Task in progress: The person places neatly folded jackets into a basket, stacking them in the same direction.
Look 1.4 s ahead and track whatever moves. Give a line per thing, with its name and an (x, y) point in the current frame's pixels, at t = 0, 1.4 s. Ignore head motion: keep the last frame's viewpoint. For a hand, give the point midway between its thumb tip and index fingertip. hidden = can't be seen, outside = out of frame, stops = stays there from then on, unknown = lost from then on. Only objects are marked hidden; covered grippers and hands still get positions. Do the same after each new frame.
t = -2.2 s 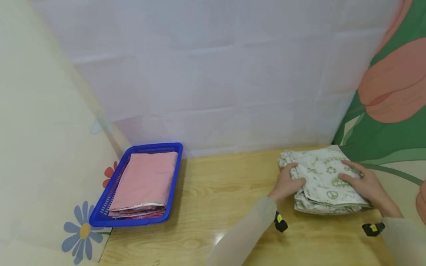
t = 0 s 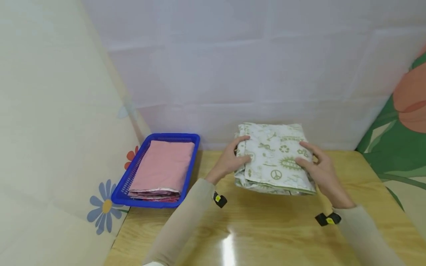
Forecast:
folded white jacket with green print: (274, 157) (220, 149)
left hand: (243, 147) (190, 139)
right hand: (292, 149) (234, 142)

